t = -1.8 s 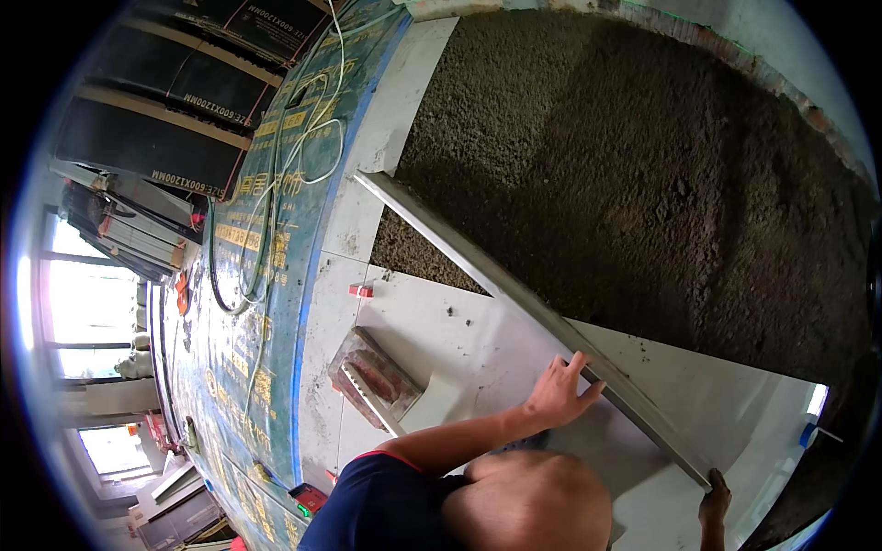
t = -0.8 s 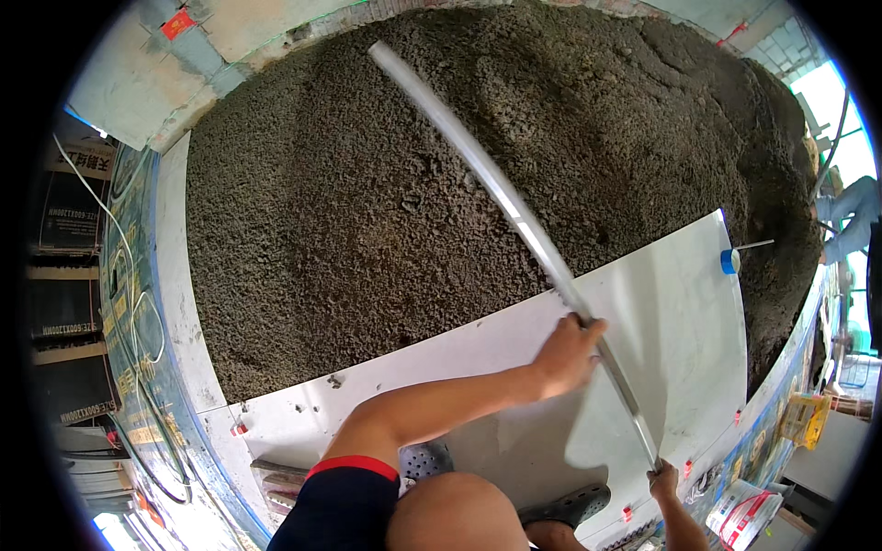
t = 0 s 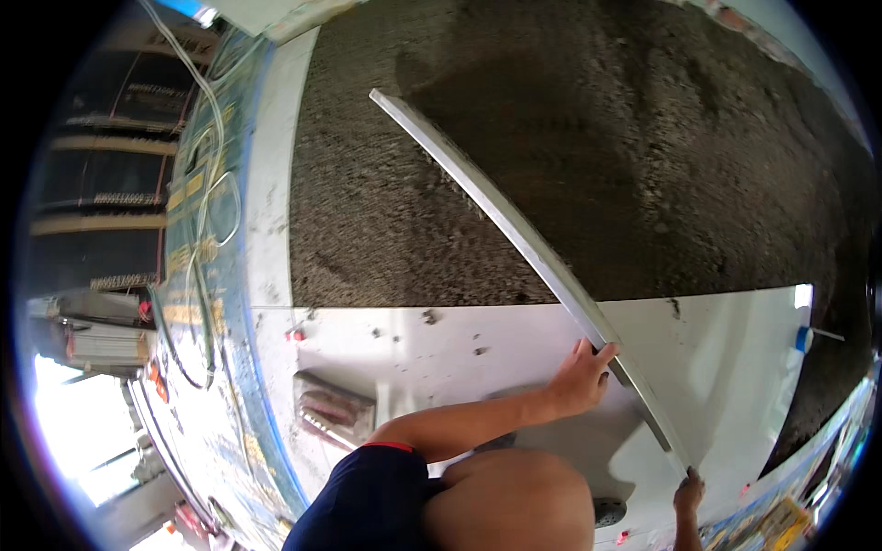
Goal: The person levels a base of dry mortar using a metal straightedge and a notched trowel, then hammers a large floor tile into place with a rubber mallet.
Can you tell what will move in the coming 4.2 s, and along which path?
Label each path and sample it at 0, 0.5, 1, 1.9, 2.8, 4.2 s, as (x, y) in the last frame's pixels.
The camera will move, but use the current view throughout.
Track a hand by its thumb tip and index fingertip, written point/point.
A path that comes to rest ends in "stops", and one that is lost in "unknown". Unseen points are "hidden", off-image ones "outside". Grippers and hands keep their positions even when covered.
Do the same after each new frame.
long metal straightedge: (557, 278) (482, 318) (443, 339) (438, 322) (431, 278) (453, 185)
left hand: (602, 377)/(619, 347) (539, 396)/(541, 362) (483, 394)/(476, 365) (483, 352)/(460, 330) (478, 315)/(460, 275) (466, 198)/(468, 173)
right hand: (689, 482)/(691, 470) (709, 439)/(707, 428) (689, 438)/(684, 422) (670, 441)/(671, 427) (603, 443)/(607, 430) (550, 411)/(558, 384)

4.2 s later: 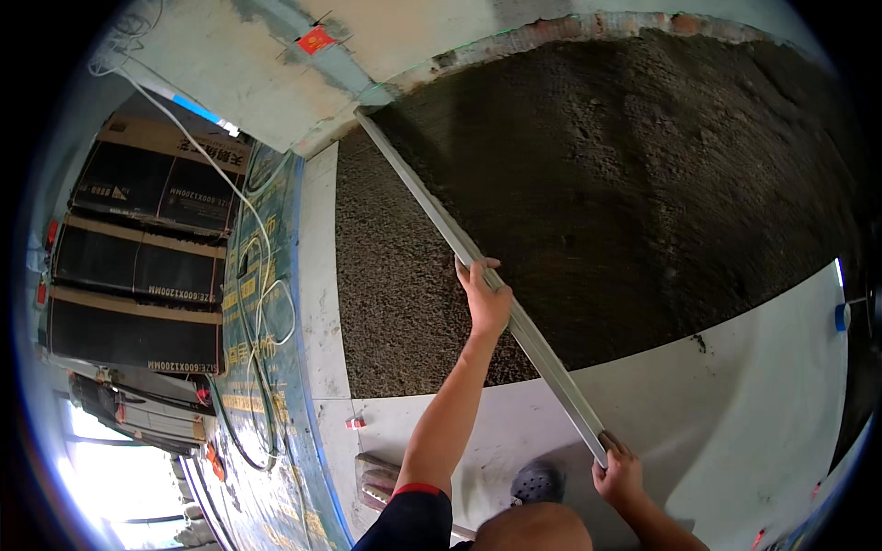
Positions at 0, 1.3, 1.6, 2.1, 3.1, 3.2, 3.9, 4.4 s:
long metal straightedge: (488, 278) (695, 278) (685, 291) (698, 273) (655, 312) (661, 311) (680, 312) (669, 307)
left hand: (502, 287)/(500, 265) (574, 366)/(568, 324) (595, 380)/(596, 340) (598, 432)/(614, 402) (683, 273)/(687, 271) (630, 306)/(637, 294) (554, 371)/(560, 366) (549, 378)/(559, 367)
right hand: (602, 465)/(607, 439) (706, 499)/(716, 496) (706, 488)/(716, 485) (735, 475)/(741, 474) (689, 506)/(703, 483) (694, 507)/(708, 483) (696, 496)/(713, 476) (695, 503)/(710, 480)

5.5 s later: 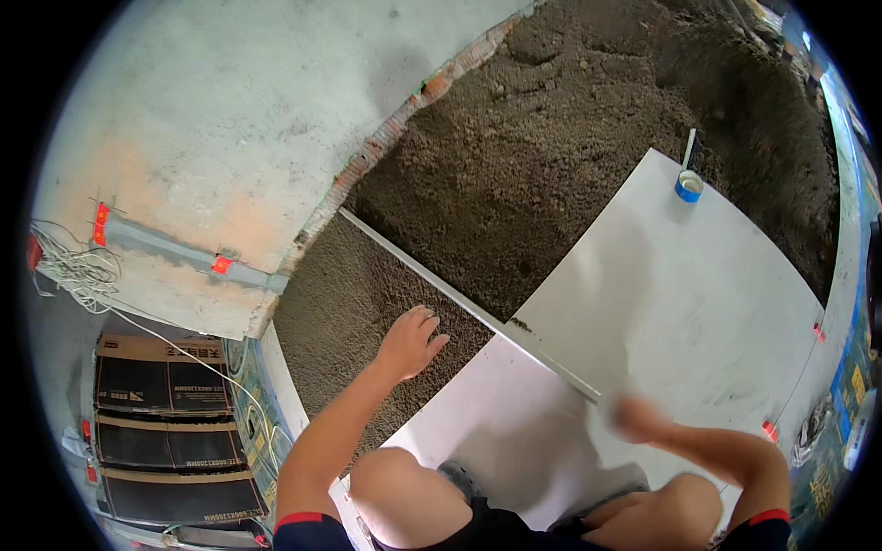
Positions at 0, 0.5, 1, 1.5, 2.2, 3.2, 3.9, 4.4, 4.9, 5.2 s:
long metal straightedge: (477, 311) (478, 319) (512, 283) (499, 301) (526, 248) (477, 263) (508, 230) (557, 278) (556, 206) (563, 270)
left hand: (439, 344)/(429, 321) (487, 337)/(467, 333) (545, 279)/(530, 283) (532, 299)/(523, 310) (542, 256)/(530, 265) (495, 270)/(464, 261) (515, 229)/(477, 222) (596, 301)/(561, 276) (577, 219)/(544, 198) (619, 318)/(584, 289)
right hand: (608, 423)/(615, 415) (622, 429)/(631, 426) (666, 435)/(675, 423) (674, 442)/(687, 424) (672, 401)/(683, 390) (636, 402)/(632, 386) (638, 361)/(637, 345) (678, 453)/(686, 439) (639, 391)/(649, 382) (674, 469)/(682, 459)

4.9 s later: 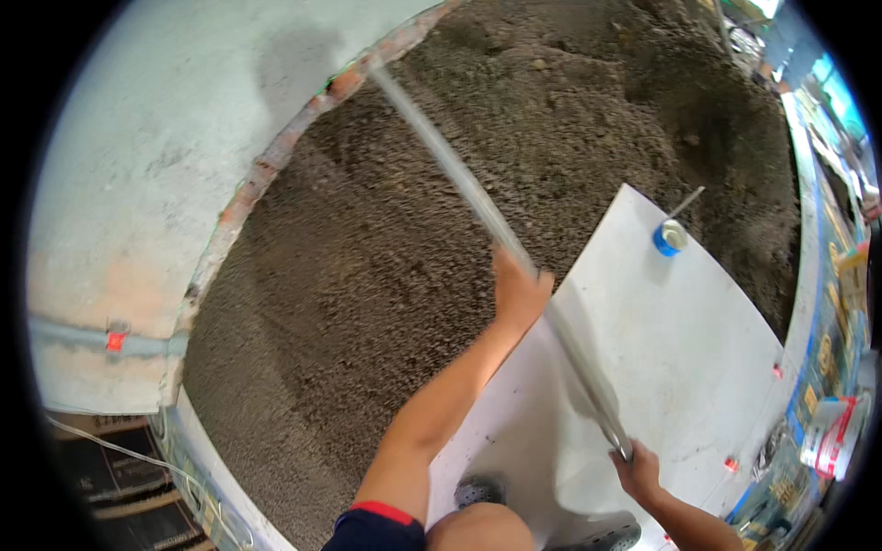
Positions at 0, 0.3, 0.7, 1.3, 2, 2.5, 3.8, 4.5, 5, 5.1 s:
long metal straightedge: (518, 256) (521, 324) (596, 220) (546, 318) (593, 253) (460, 297) (472, 254) (535, 272) (540, 170) (531, 206)
left hand: (550, 279)/(504, 247) (596, 393)/(554, 360) (612, 233)/(576, 199) (608, 396)/(573, 361) (629, 332)/(595, 287) (481, 307)/(431, 288) (501, 268)/(447, 254) (593, 315)/(543, 288) (560, 207)/(522, 172) (568, 253)/(529, 218)
right hand: (616, 457)/(625, 445) (650, 510)/(657, 501) (659, 415)/(664, 415) (645, 520)/(653, 510) (635, 495)/(645, 481) (607, 449)/(613, 431) (636, 407)/(641, 395) (665, 449)/(672, 435) (600, 389)/(611, 388) (616, 428)/(629, 421)

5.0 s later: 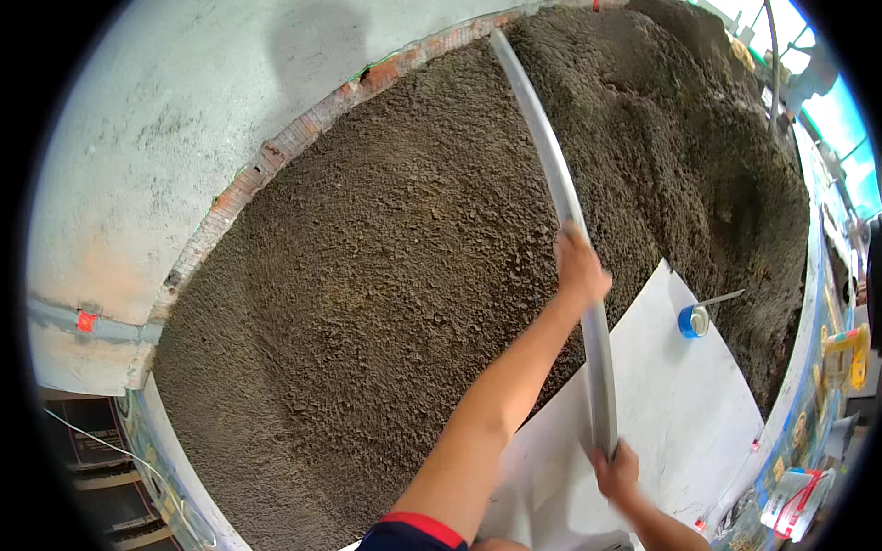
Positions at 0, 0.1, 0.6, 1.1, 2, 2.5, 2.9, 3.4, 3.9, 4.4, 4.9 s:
long metal straightedge: (575, 229) (555, 263) (569, 230) (537, 285) (571, 241) (507, 294) (405, 382) (337, 483) (479, 401) (645, 314) (668, 367)
left hand: (587, 273)/(555, 227) (587, 323)/(554, 280) (583, 267)/(549, 224) (573, 323)/(531, 287) (583, 251)/(539, 212) (550, 332)/(497, 304) (472, 409)/(407, 394) (352, 481)/(304, 476) (543, 457)/(494, 434) (656, 393)/(641, 343) (661, 444)/(669, 406)
right hand: (593, 455)/(603, 454) (601, 489)/(613, 482) (596, 450)/(605, 443) (626, 470)/(634, 461) (638, 415)/(640, 402) (633, 457)/(637, 448) (600, 489)/(601, 480) (517, 532)/(511, 523) (629, 520)/(632, 513) (626, 521)/(639, 510) outside

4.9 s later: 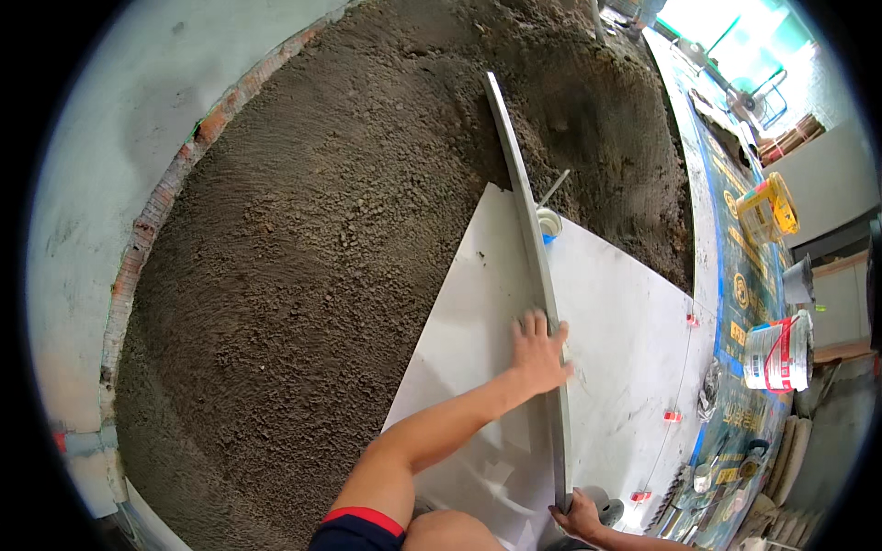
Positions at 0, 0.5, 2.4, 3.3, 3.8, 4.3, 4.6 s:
long metal straightedge: (543, 281) (540, 302) (352, 488) (454, 241) (422, 250) (332, 380) (342, 465)
left hand: (566, 356)/(557, 316) (569, 387)/(562, 348) (374, 496)/(355, 490) (482, 300)/(476, 266) (441, 285)/(429, 251) (363, 405)/(340, 384) (383, 476)/(356, 467)
right hand: (549, 509)/(560, 502) (585, 522)/(588, 509) (570, 435)/(568, 427) (596, 421)/(607, 421) (574, 398)/(585, 398) (563, 417)/(560, 406) (568, 406)/(564, 399)

